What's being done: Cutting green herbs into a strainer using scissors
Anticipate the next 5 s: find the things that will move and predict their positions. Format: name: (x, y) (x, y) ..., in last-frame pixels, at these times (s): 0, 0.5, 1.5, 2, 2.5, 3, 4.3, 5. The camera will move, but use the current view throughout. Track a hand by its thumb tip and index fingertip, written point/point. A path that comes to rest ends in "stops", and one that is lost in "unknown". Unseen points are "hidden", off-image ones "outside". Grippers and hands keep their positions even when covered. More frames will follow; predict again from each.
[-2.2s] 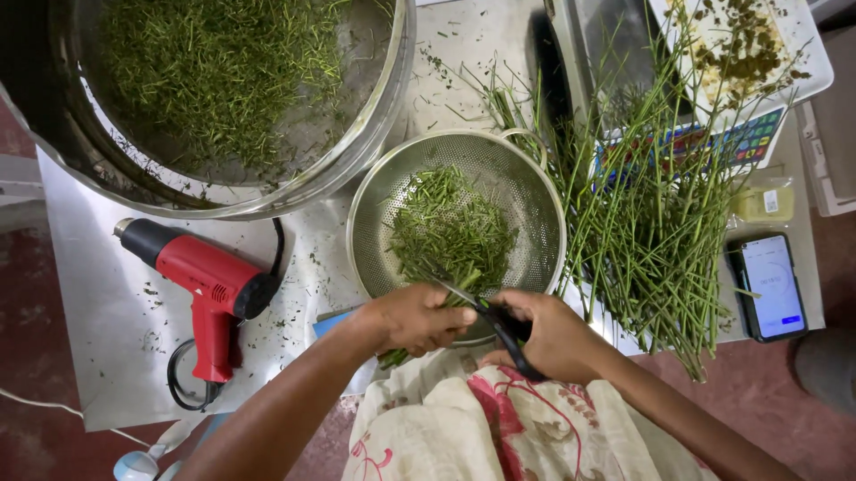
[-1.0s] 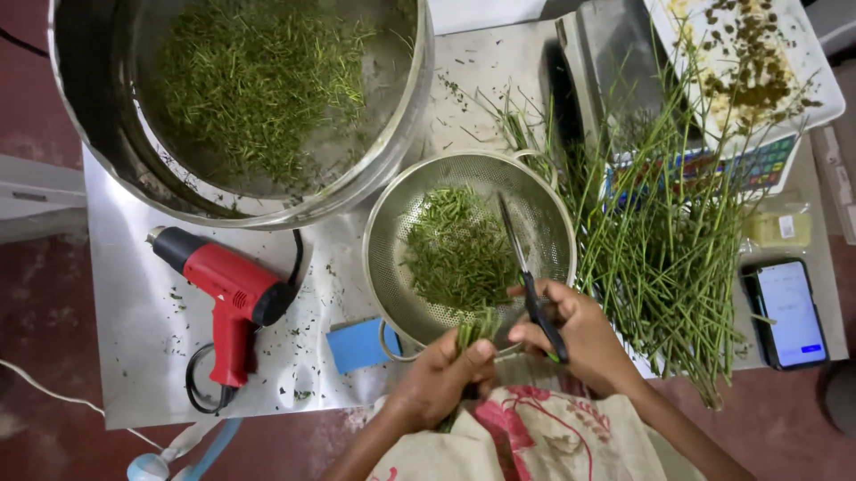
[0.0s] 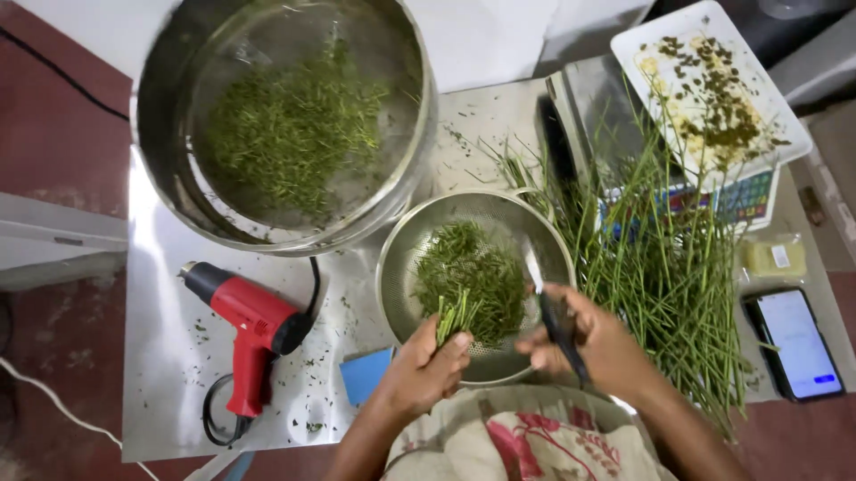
black-handled scissors: (544, 299) (512, 351) (503, 340) (498, 349) (532, 305) (529, 309) (531, 357) (517, 361)
bunch of green herb stems: (451, 327) (461, 326) (465, 320) (441, 323) (467, 349) (467, 346) (480, 334) (466, 339)
left hand: (468, 337)/(456, 317) (479, 341)/(469, 349) (480, 329)/(472, 317) (460, 327)/(457, 336) (487, 361)/(480, 372) (480, 333)/(484, 348) (502, 352)/(499, 361) (496, 371)/(484, 380)
right hand: (525, 357)/(541, 284) (510, 419)/(505, 325) (490, 389)/(489, 353) (489, 397)/(495, 374) (514, 360)/(516, 310) (514, 370)/(519, 305) (537, 427)/(525, 354) (515, 407)/(520, 376)

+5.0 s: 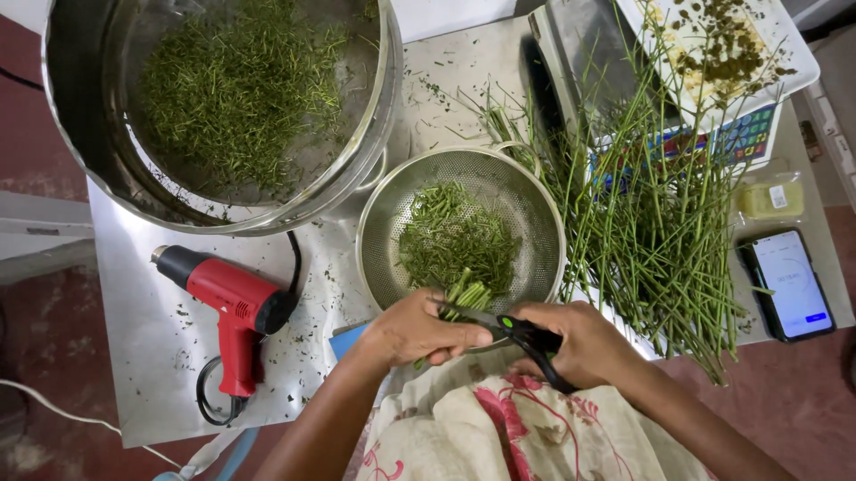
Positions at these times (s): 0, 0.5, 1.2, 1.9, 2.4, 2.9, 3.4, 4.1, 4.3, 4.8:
black-handled scissors: (508, 326) (489, 317) (487, 315) (488, 314) (489, 314) (487, 313) (493, 299) (537, 263) (535, 265) (531, 239)
bunch of green herb stems: (453, 309) (449, 304) (449, 303) (451, 301) (458, 304) (450, 300) (428, 306) (468, 346) (475, 351) (478, 339)
left hand: (486, 340)/(474, 349) (482, 325)/(471, 339) (484, 331)/(470, 347) (486, 329)/(471, 345) (494, 338)/(476, 352) (487, 330)/(469, 347) (464, 297)/(458, 318) (486, 313)/(489, 341) (504, 352)/(508, 350) (505, 334)/(517, 340)
right hand: (508, 373)/(512, 341) (484, 372)/(483, 317) (481, 368)/(486, 305) (477, 363)/(477, 315) (477, 360)/(477, 308) (479, 363)/(477, 321) (481, 348)/(485, 304) (512, 311)/(516, 266) (511, 315)/(515, 272) (507, 300)/(503, 235)

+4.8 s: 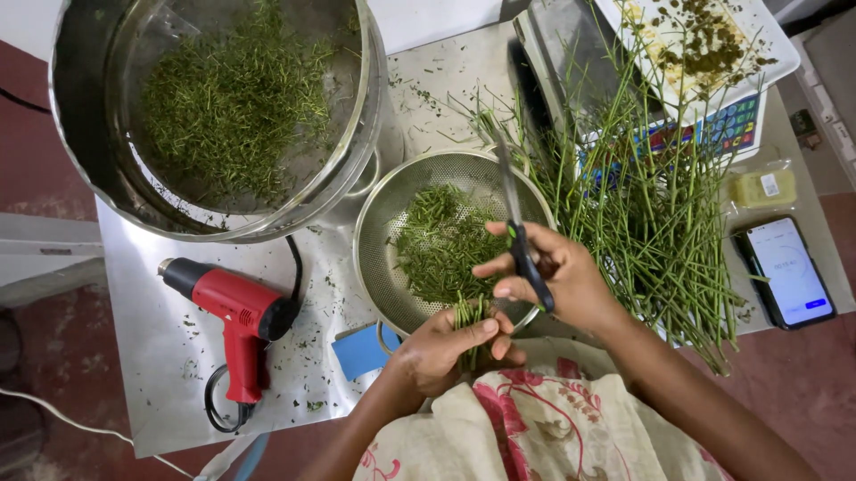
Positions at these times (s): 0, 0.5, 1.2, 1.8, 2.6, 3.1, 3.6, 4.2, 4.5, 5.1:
black-handled scissors: (515, 231) (459, 278) (553, 273) (566, 277) (539, 277) (538, 274) (538, 276) (538, 282) stops
bunch of green herb stems: (469, 331) (479, 345) (347, 295) (423, 244) (419, 233) (481, 221) (488, 242) (403, 232) (405, 231) (413, 228)
left hand: (495, 325)/(508, 331) (508, 344)/(518, 343) (369, 286)/(376, 271) (444, 215)/(431, 230) (431, 231)/(443, 241) (473, 212)/(471, 210) (488, 244)/(484, 233) (413, 244)/(411, 216) (406, 256)/(409, 235) (421, 245)/(425, 232)
right hand: (494, 290)/(489, 229) (465, 321)/(442, 282) (530, 315)/(533, 263) (550, 325)/(555, 273) (529, 322)/(527, 280) (528, 318)/(528, 275) (526, 318)/(527, 275) (532, 325)/(532, 283) stops

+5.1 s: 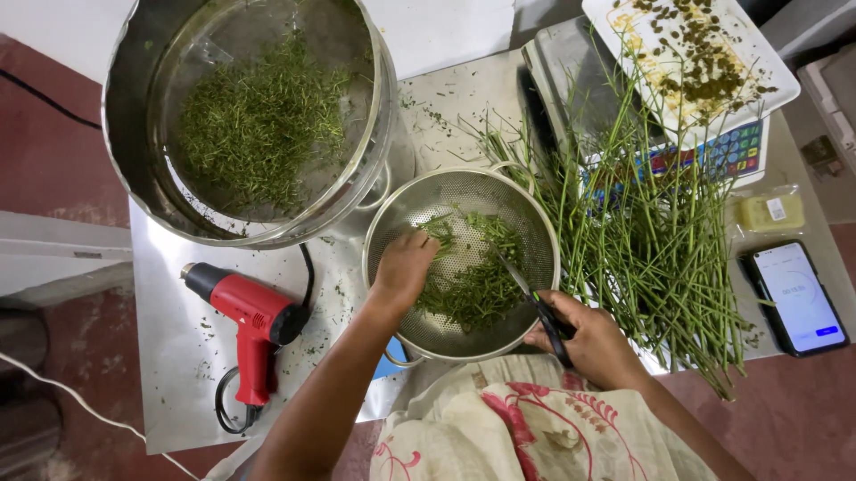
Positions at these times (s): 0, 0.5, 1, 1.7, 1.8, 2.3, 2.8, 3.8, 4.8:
black-handled scissors: (536, 299) (537, 300) (588, 238) (534, 233) (536, 237) (522, 261) (540, 250) (541, 300) (525, 329)
bunch of green herb stems: (423, 243) (420, 244) (471, 290) (493, 311) (493, 309) (487, 305) (483, 295) (449, 274) (495, 297)
left hand: (430, 261)/(434, 248) (425, 257)/(421, 252) (472, 295)/(472, 303) (489, 330)/(497, 333) (490, 330)/(498, 331) (481, 316)/(492, 319) (478, 309)/(495, 316) (450, 286)/(466, 292) (498, 314)/(491, 332)
right hand: (530, 342)/(530, 301) (530, 342)/(531, 301) (545, 281)/(564, 227) (505, 286)/(515, 236) (506, 287)/(518, 236) (498, 302)/(504, 253) (498, 303)/(519, 249) (521, 354)/(532, 271) (520, 374)/(518, 335)

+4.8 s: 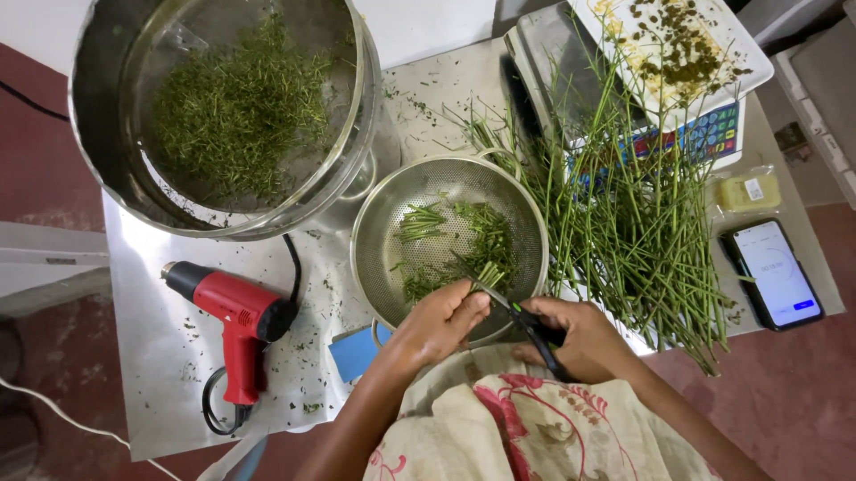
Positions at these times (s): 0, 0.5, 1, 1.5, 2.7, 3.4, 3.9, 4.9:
black-handled scissors: (516, 311) (511, 306) (500, 291) (508, 265) (526, 303) (515, 301) (511, 303) (501, 306)
bunch of green herb stems: (486, 281) (484, 284) (462, 281) (452, 280) (445, 273) (462, 283) (460, 287) (446, 285)
left hand: (490, 298)/(483, 316) (491, 289)/(492, 308) (474, 275)/(474, 290) (458, 282)/(464, 291) (449, 284)/(464, 281) (469, 305)/(480, 286) (469, 312)/(476, 276) (458, 305)/(464, 270)
right hand: (513, 356)/(509, 318) (505, 350)/(511, 318) (491, 319)/(508, 320) (505, 310)/(507, 280) (532, 368)/(521, 298) (525, 352)/(514, 295) (528, 343)/(513, 310) (508, 342)/(501, 313)

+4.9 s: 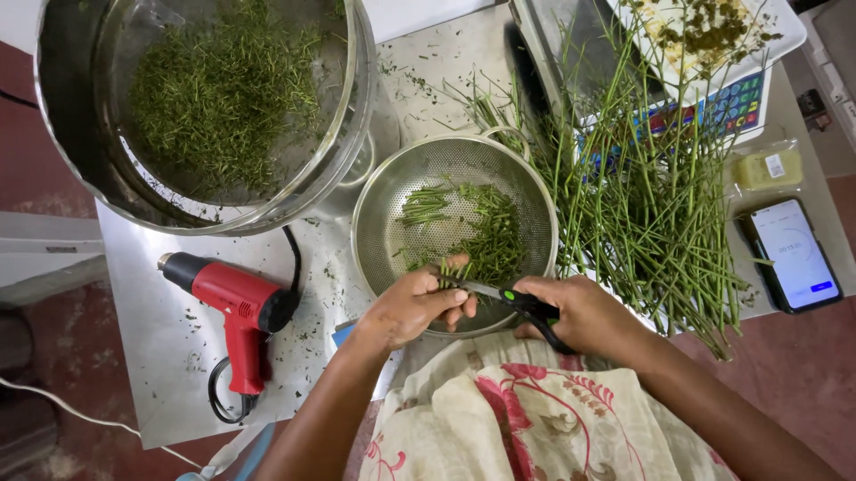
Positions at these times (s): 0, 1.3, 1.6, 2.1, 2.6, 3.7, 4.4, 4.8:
bunch of green herb stems: (451, 274) (462, 270) (465, 271) (460, 275) (457, 275) (472, 278) (463, 267) (453, 260)
left hand: (464, 295)/(470, 258) (487, 296)/(473, 310) (482, 300)/(490, 289) (471, 299)/(485, 287) (464, 298)/(469, 295) (473, 281)/(477, 291) (459, 278)/(471, 270) (453, 269)/(460, 264)
right hand: (517, 334)/(509, 304) (504, 336)/(505, 292) (497, 338)/(501, 295) (494, 344)/(499, 310) (499, 338)/(498, 301) (499, 341)/(504, 303) (506, 343)/(514, 286) (504, 358)/(516, 286)

